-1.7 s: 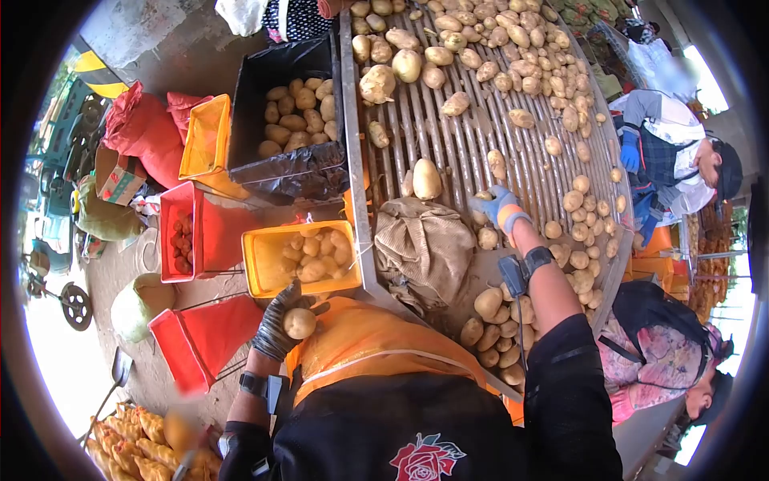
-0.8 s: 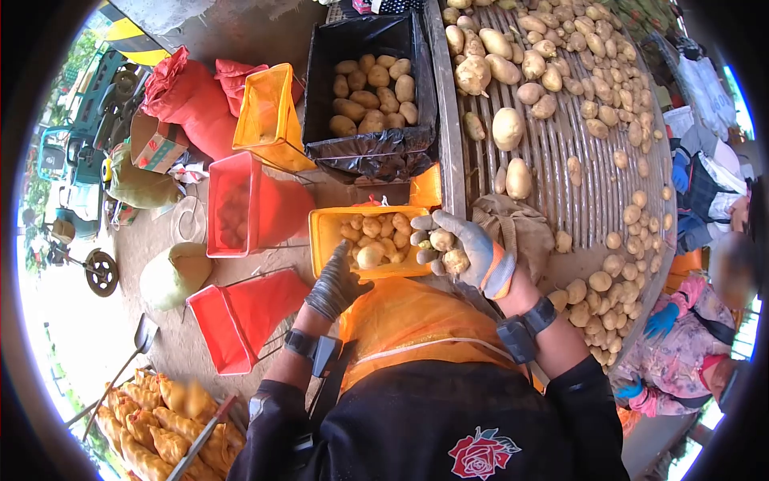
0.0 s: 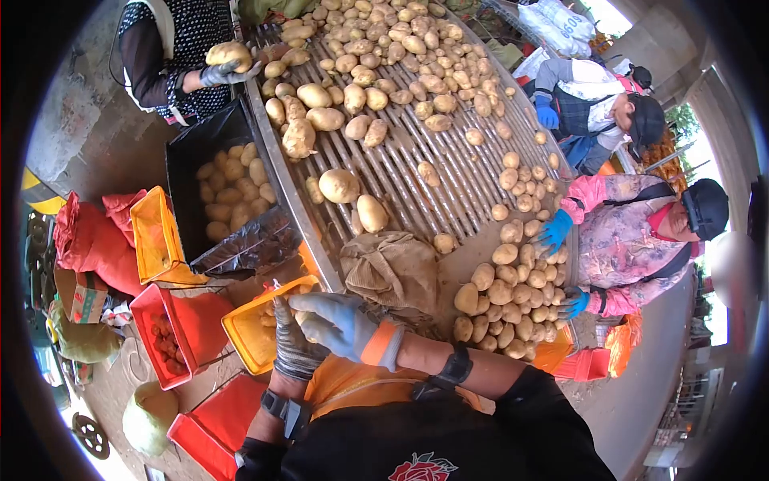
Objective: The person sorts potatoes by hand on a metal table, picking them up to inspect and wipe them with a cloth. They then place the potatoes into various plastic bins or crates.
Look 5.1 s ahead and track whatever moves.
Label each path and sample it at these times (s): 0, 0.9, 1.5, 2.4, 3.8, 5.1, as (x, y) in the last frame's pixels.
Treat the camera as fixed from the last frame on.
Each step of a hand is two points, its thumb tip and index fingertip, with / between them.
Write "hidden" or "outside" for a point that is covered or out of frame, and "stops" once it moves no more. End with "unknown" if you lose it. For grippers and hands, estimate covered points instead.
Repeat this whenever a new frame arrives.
handful of small potatoes: (300, 316) (220, 362) hidden hidden hidden hidden
large oval potato: (371, 213) (371, 213) (371, 213) (384, 200) (476, 271) hidden
large round pale potato: (339, 185) (339, 185) (339, 185) (339, 185) (445, 236) hidden
left hand: (269, 296)/(313, 297) (200, 343)/(213, 345) (338, 272)/(332, 245) (381, 265)/(371, 240) (382, 263)/(375, 238) (253, 315)/(248, 318)
right hand: (307, 327)/(293, 300) (334, 300)/(324, 296) (430, 311)/(418, 307) (383, 182)/(373, 175) (476, 233)/(424, 228) (322, 294)/(318, 297)

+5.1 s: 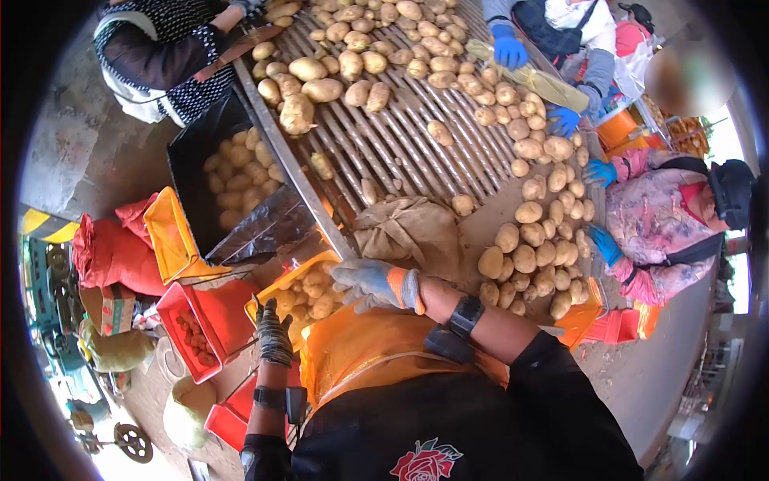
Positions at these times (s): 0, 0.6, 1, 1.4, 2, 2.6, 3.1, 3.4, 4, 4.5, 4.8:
pair of small potatoes: hidden (515, 292) (515, 292) (529, 288) (499, 274) (410, 269) (238, 329) hidden hidden hidden hidden
left hand: (272, 299)/(269, 302) (419, 253)/(416, 222) (415, 251)/(409, 220) (413, 250)/(406, 219) (419, 252)/(416, 220) (390, 240)/(427, 234) (212, 323)/(226, 309) (205, 312)/(205, 309) (416, 266)/(417, 231) (413, 262)/(412, 231) (405, 263)/(402, 235)
right hand: (334, 273)/(333, 275) (534, 312)/(527, 304) (531, 293)/(533, 269) (533, 282)/(534, 271) (504, 279)/(499, 252) (429, 289)/(417, 234) (394, 263)/(380, 256) (429, 274)/(417, 266) (492, 293)/(479, 288) (545, 181)/(551, 170) (525, 221)/(533, 190)

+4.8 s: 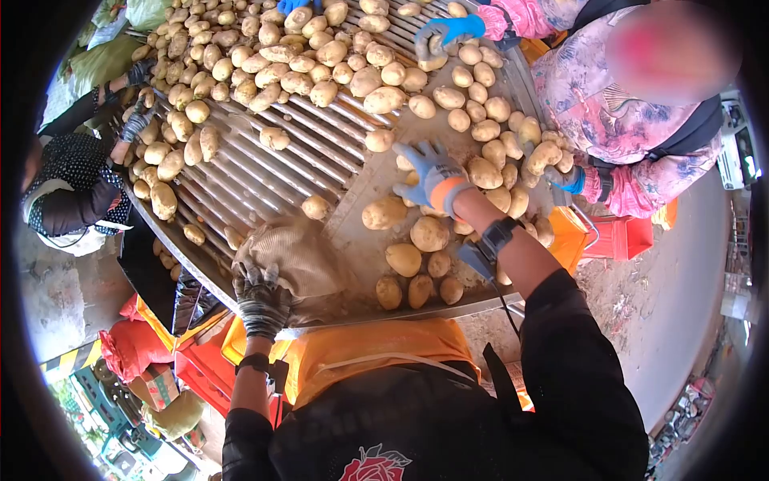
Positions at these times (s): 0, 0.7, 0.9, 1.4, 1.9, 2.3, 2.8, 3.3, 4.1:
right hand: (400, 190)/(399, 146) (349, 236)/(343, 203) (391, 237)/(392, 218) (357, 211)/(359, 183) (237, 69)/(258, 47) (257, 86)/(268, 66) (338, 168)/(336, 141) (313, 182)/(293, 171) (297, 174)/(284, 153)

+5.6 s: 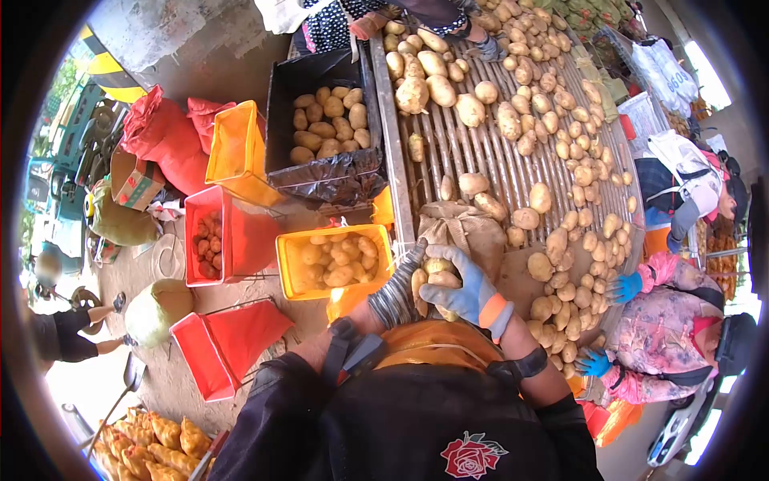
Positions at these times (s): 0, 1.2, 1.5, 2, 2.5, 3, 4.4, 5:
handful of oblong potatoes: (435, 284) (189, 231) hidden hidden hidden hidden hidden hidden
long blemished potato: (489, 206) (489, 206) (489, 206) (489, 206) (484, 202) (591, 251) (475, 300) (367, 273)
rough brown potato: (525, 218) (525, 218) (525, 218) (525, 218) (558, 228) (585, 237) (439, 260) (191, 232)
left hand: (422, 242)/(452, 262) (190, 211)/(206, 205) (404, 201)/(389, 168) (439, 216)/(434, 195) (440, 210)/(431, 193) (437, 212)/(432, 194) (456, 253)/(454, 235) (229, 219)/(246, 214)
right hand: (420, 296)/(427, 255) (395, 249)/(400, 226) (447, 284)/(445, 263) (492, 244)/(502, 224) (491, 207)/(497, 194) (596, 237)/(591, 227) (473, 261)/(449, 265) (386, 219)/(356, 234)

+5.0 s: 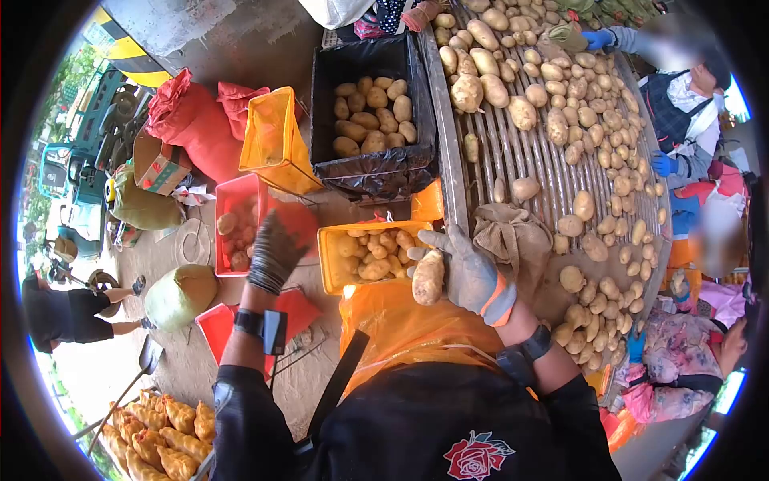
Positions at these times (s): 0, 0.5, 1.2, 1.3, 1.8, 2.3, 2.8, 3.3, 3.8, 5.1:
scuffed tan potato: (572, 279) (572, 279) (572, 279) (572, 279) (575, 286) (413, 297) hidden hidden hidden hidden
rough oblong potato: (594, 247) (594, 247) (589, 241) (594, 241) (592, 269) (425, 270) hidden hidden hidden hidden
large knobbly potato: (556, 126) (556, 126) (556, 126) (556, 126) (556, 126) (556, 126) (556, 126) (556, 126) (530, 121) (527, 250)
large pale knobbed potato: (466, 93) (466, 93) (466, 93) (466, 93) (466, 93) (466, 93) (466, 93) (466, 93) (466, 93) (566, 240)
left hand: (275, 213)/(291, 207) (236, 212)/(245, 211) (334, 314)/(344, 318) (331, 309)/(339, 306) (376, 302)/(370, 288) (322, 330)/(325, 323) (380, 240)/(368, 221) (456, 175)/(446, 143) (458, 179)/(449, 151) (471, 184)/(464, 145)
right hand: (455, 225)/(418, 236) (542, 290)/(522, 286) (586, 252)/(598, 231) (588, 253)/(596, 235) (594, 271)/(578, 263) (421, 285)/(421, 260) (550, 241)/(553, 225) (569, 196)/(578, 179) (538, 112)/(535, 87) (568, 246)/(558, 230)

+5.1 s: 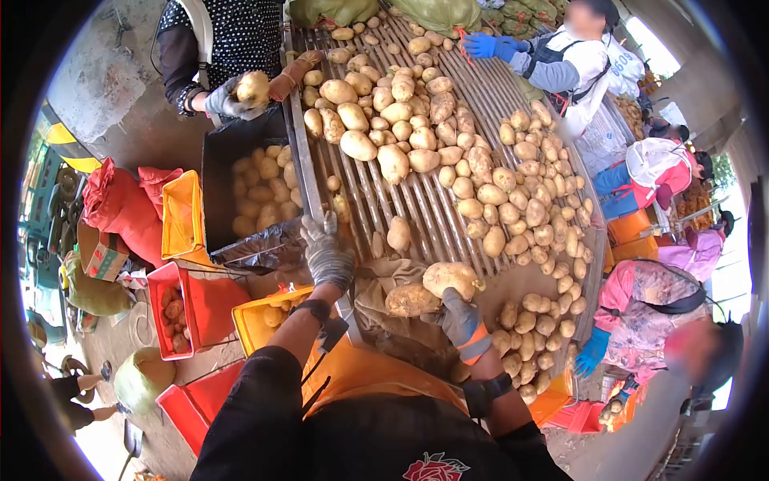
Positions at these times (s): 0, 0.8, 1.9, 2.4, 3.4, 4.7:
large knobbly potato: (412, 299) (249, 344) hidden hidden hidden hidden
large pale knobbed potato: (452, 280) (305, 322) hidden hidden hidden hidden
left hand: (343, 247)/(329, 211) (256, 351)/(241, 331) (319, 260)/(300, 235) (369, 254)/(372, 236) stops
right hand: (447, 290)/(439, 273) (295, 347)/(300, 320) (446, 377)/(447, 368) (397, 295)/(396, 280) (362, 178)/(363, 177) (417, 125)/(411, 106)

